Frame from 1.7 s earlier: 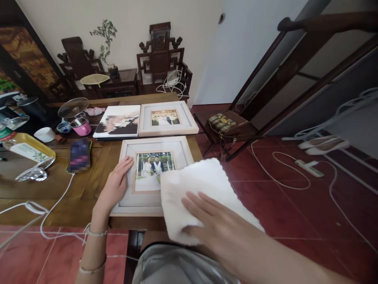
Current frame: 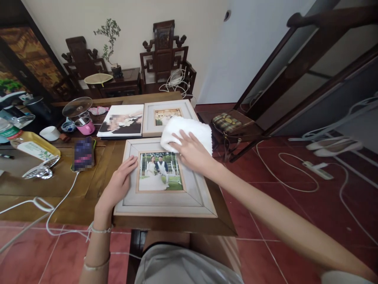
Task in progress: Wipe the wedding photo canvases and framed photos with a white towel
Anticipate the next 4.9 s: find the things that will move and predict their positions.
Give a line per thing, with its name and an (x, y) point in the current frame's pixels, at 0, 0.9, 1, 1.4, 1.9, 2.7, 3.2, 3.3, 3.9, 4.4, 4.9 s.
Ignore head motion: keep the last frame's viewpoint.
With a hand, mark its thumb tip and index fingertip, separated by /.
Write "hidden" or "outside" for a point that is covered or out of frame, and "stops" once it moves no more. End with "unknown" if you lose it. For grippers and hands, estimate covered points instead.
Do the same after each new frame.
white towel: (188, 136) (189, 163) (189, 148) (184, 157) (182, 190) (188, 197) (179, 152) (180, 138) (185, 216) (177, 134) (181, 198)
right hand: (183, 154)/(168, 145) (184, 184)/(164, 172) (185, 167)/(167, 154) (181, 181)/(163, 174) (179, 218)/(157, 208) (183, 233)/(160, 222) (176, 171)/(157, 161) (173, 158)/(158, 148) (178, 255)/(161, 250) (170, 154)/(156, 144) (176, 234)/(158, 225)

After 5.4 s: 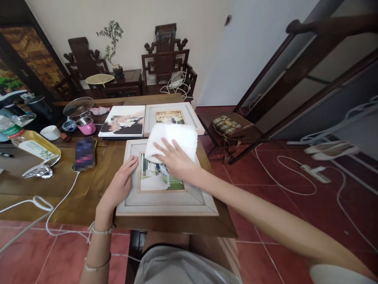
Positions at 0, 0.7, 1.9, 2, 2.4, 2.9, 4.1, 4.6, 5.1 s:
white towel: (172, 144) (182, 210) (175, 190) (184, 189) (192, 160) (149, 141) (209, 192) (194, 139) (213, 220)
right hand: (171, 163)/(153, 156) (179, 258)/(159, 244) (167, 222)/(155, 219) (180, 218)/(165, 219) (218, 179)/(193, 179) (155, 149)/(137, 153) (217, 220)/(184, 215) (192, 156)/(175, 149) (209, 257)/(180, 248)

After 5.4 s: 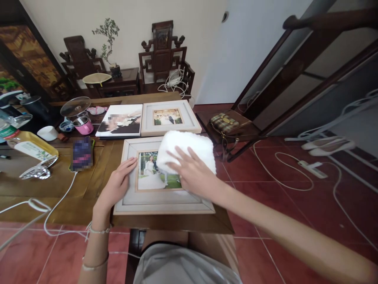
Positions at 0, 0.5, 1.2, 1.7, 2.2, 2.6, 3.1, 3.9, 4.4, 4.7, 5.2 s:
white towel: (187, 153) (191, 190) (175, 138) (187, 202) (176, 142) (173, 169) (169, 160) (170, 220) (163, 141) (152, 148) (188, 183)
left hand: (128, 173)/(141, 162) (128, 173)/(139, 162) (129, 174)/(141, 163) (129, 174)/(140, 162) (128, 174)/(141, 162) (128, 174)/(140, 162) (128, 173)/(140, 162) (129, 173)/(138, 161) (130, 173)/(139, 161) (129, 171)/(129, 152) (134, 172)/(137, 158)
right hand: (184, 175)/(163, 164) (182, 221)/(163, 210) (171, 158)/(155, 149) (178, 240)/(159, 231) (177, 162)/(156, 154) (173, 195)/(153, 189) (172, 182)/(150, 177) (167, 266)/(152, 258) (166, 160)/(144, 154) (147, 168)/(135, 165) (193, 212)/(168, 213)

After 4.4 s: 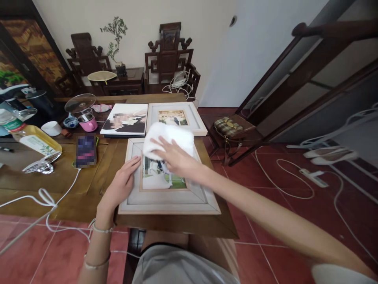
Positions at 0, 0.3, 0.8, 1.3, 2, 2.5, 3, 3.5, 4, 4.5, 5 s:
white towel: (169, 142) (157, 148) (194, 185) (189, 119) (169, 138) (211, 194) (196, 145) (203, 182) (192, 157) (193, 168) (187, 177)
left hand: (135, 172)/(145, 161) (135, 170)/(135, 151) (139, 172)/(142, 158) (140, 174)/(145, 161) (134, 173)/(145, 162) (132, 173)/(145, 162) (133, 173)/(146, 166) stops
right hand: (172, 161)/(150, 154) (152, 168)/(140, 164) (199, 215)/(172, 215) (189, 133)/(191, 115) (178, 150)/(160, 153) (221, 222)/(187, 216) (200, 165)/(178, 154) (208, 212)/(179, 203) (196, 179)/(171, 172) (195, 194)/(171, 189) (189, 199)/(163, 189)

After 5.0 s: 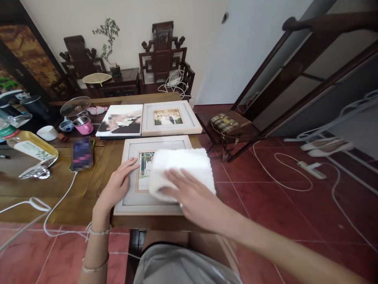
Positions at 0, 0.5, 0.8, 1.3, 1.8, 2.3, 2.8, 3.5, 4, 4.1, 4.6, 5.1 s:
white towel: (182, 175) (177, 147) (191, 210) (177, 139) (187, 208) (175, 145) (181, 187) (169, 137) (175, 216) (171, 210) (167, 143) (170, 202)
right hand: (185, 198)/(159, 189) (176, 167)/(157, 160) (184, 242)/(163, 235) (176, 159)/(157, 150) (182, 240)/(160, 228) (175, 164)/(156, 156) (177, 224)/(156, 211) (166, 157)/(150, 149) (178, 264)/(152, 247) (176, 254)/(150, 242) (166, 163)/(147, 155) (172, 236)/(148, 232)

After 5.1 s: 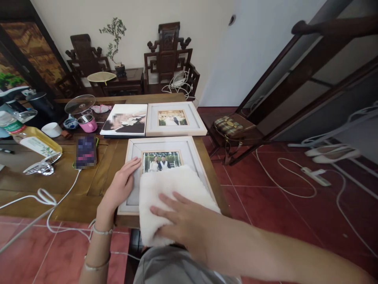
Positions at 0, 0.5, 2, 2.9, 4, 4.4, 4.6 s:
white towel: (175, 203) (167, 148) (179, 128) (215, 219) (199, 213) (186, 141) (182, 138)
right hand: (176, 237)/(152, 232) (176, 165)/(152, 154) (181, 149)/(162, 149) (230, 251)/(188, 250) (209, 246)/(172, 243) (186, 162)/(165, 151) (182, 158)/(163, 150)

